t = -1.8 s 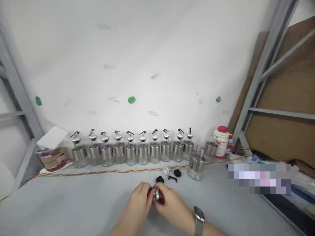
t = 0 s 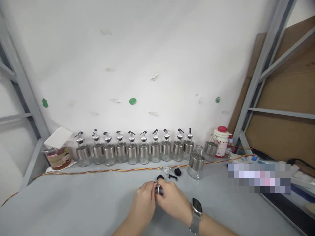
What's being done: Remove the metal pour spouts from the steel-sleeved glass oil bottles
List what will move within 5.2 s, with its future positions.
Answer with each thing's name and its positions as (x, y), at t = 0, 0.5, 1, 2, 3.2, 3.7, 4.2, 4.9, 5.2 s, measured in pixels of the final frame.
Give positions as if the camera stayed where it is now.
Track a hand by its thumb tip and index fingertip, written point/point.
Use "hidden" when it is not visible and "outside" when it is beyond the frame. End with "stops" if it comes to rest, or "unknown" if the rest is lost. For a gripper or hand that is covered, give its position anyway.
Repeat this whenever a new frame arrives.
metal pour spout: (158, 189) (160, 194) (165, 193) (156, 188) (170, 164) (165, 175) (160, 175) (156, 171) (156, 171)
black spout lever: hidden hidden (129, 170) (142, 174) stops
steel-sleeved glass bottle: (196, 163) (196, 163) (196, 163) (196, 163) (196, 163) (196, 163) (196, 163) (198, 160) (207, 147)
left hand: (152, 185)/(158, 188) (152, 193)/(158, 194) (134, 166)/(140, 171) (150, 181)/(149, 190) (144, 174)/(143, 182) (141, 177)/(142, 176) (137, 175)/(139, 173) stops
right hand: (158, 192)/(157, 191) (159, 199)/(159, 198) (164, 193)/(166, 197) (153, 196)/(155, 187) (169, 168)/(168, 167) (165, 182)/(164, 178) (162, 180)/(162, 166) (198, 146)/(204, 153) (207, 134)/(211, 138)

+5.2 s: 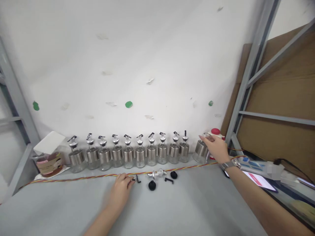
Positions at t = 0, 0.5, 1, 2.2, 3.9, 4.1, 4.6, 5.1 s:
steel-sleeved glass bottle: (201, 149) (195, 149) (189, 147) stops
steel-sleeved glass bottle: (205, 149) (206, 148) (207, 147) (202, 149) (199, 147) stops
white jar with red lid: (216, 135) (216, 135) (216, 135) (216, 135) (212, 141) stops
right hand: (201, 136)/(205, 141) (194, 139)/(198, 142) (203, 143)/(208, 141) (201, 153)/(207, 156) (205, 152)/(207, 150) (205, 149)/(207, 148) (174, 150)/(180, 146) (171, 153)/(177, 152)

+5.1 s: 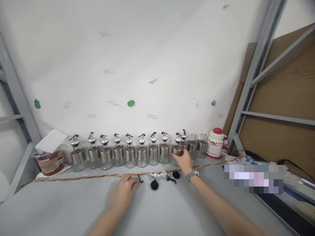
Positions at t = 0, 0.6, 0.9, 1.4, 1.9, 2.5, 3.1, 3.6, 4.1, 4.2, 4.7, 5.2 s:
steel-sleeved glass bottle: (177, 152) (173, 170) (164, 194) (160, 206) (160, 207) (158, 208) (159, 205) (172, 175) (196, 162) (196, 162) (197, 165) (197, 165)
metal pour spout: (178, 139) (176, 144) (150, 166) (143, 179) (143, 180) (141, 180) (138, 181) (124, 174) (138, 182) (138, 182) (144, 184) (154, 197)
black spout stopper: hidden (176, 148) (152, 170) (146, 183) (146, 184) (144, 184) (141, 186) (128, 176) (141, 186) (141, 186) (148, 188) (157, 201)
left hand: (137, 182)/(139, 182) (137, 175)/(136, 167) (141, 175)/(141, 168) (143, 177)/(147, 175) (145, 178)/(148, 177) (139, 173)/(147, 173) (138, 173)/(142, 175) (125, 169)/(127, 168) (140, 174)/(141, 174) (140, 175)/(141, 175) (144, 178)/(149, 176) (156, 188)/(159, 188)
right hand: (173, 153)/(179, 151) (175, 166)/(173, 166) (162, 192)/(159, 188) (156, 216)/(153, 202) (155, 216)/(155, 203) (159, 210)/(153, 205) (158, 224)/(156, 204) (174, 182)/(171, 167) (191, 162)/(196, 158) (191, 162)/(197, 156) (163, 186)/(162, 185) (152, 206)/(159, 213)

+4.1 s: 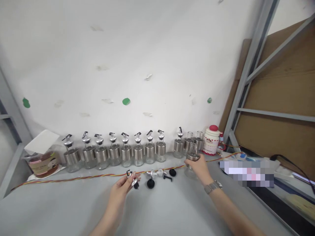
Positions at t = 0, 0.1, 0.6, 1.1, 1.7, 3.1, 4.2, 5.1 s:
metal pour spout: (134, 181) (134, 181) (140, 183) (150, 195) (148, 195) (149, 196) (124, 176) (141, 187)
black spout stopper: (136, 186) (136, 185) (143, 187) (153, 199) (151, 200) (152, 200) (148, 210) (158, 193)
left hand: (135, 173)/(137, 173) (135, 174)/(137, 174) (139, 177)/(144, 175) (151, 187)/(155, 186) (150, 185)/(153, 189) (151, 187)/(153, 187) (129, 170)/(131, 170) (148, 185)/(147, 187)
right hand: (187, 160)/(192, 155) (187, 159)/(193, 153) (158, 184)/(157, 183) (148, 204)/(154, 212) (153, 205)/(154, 213) (154, 204)/(151, 205) (155, 213)/(150, 209) (163, 181)/(155, 173)

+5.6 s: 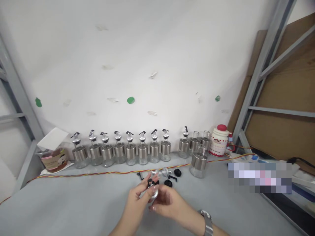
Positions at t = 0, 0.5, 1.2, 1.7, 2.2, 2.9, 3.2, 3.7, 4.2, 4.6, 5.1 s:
metal pour spout: (154, 192) (145, 186) (155, 194) (155, 191) (157, 194) (161, 194) (145, 182) (143, 181) (143, 181) (144, 179) (153, 196)
left hand: (155, 185)/(158, 178) (149, 187)/(151, 180) (163, 201)/(163, 191) (165, 200)/(164, 192) (166, 207)/(164, 193) (164, 190)/(168, 199) (148, 176)/(152, 183) (145, 174)/(149, 181) (147, 175)/(149, 181) (150, 180)/(151, 184) (159, 200)/(157, 195)
right hand: (151, 208)/(149, 194) (165, 182)/(164, 183) (160, 186)/(163, 196) (159, 184)/(167, 193) (162, 186)/(171, 194) (163, 181)/(168, 193) (177, 162)/(176, 172) (171, 172)/(171, 174) (172, 172)/(171, 175) (174, 166)/(171, 163) (160, 196)/(152, 184)

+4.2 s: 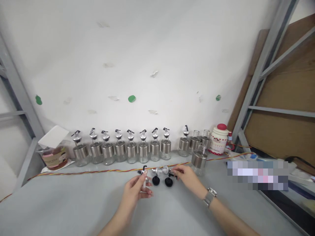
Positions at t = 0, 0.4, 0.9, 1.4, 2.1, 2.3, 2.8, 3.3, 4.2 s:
metal pour spout: (144, 178) (146, 177) (154, 193) (153, 196) (152, 198) (153, 198) (153, 195) (156, 206) (158, 211)
left hand: (148, 173)/(150, 179) (152, 178)/(152, 182) (160, 197)/(158, 192) (156, 197)/(158, 194) (154, 199)/(157, 201) (155, 197)/(157, 200) (158, 200)/(158, 199) (165, 213)/(163, 213) (163, 213)/(159, 216)
right hand: (172, 170)/(171, 173) (175, 165)/(172, 162) (161, 193)/(154, 182) (158, 190)/(156, 186) (157, 194)/(155, 185) (159, 192)/(156, 188) (160, 191)/(158, 192) (158, 197)/(157, 195) (162, 201)/(158, 200)

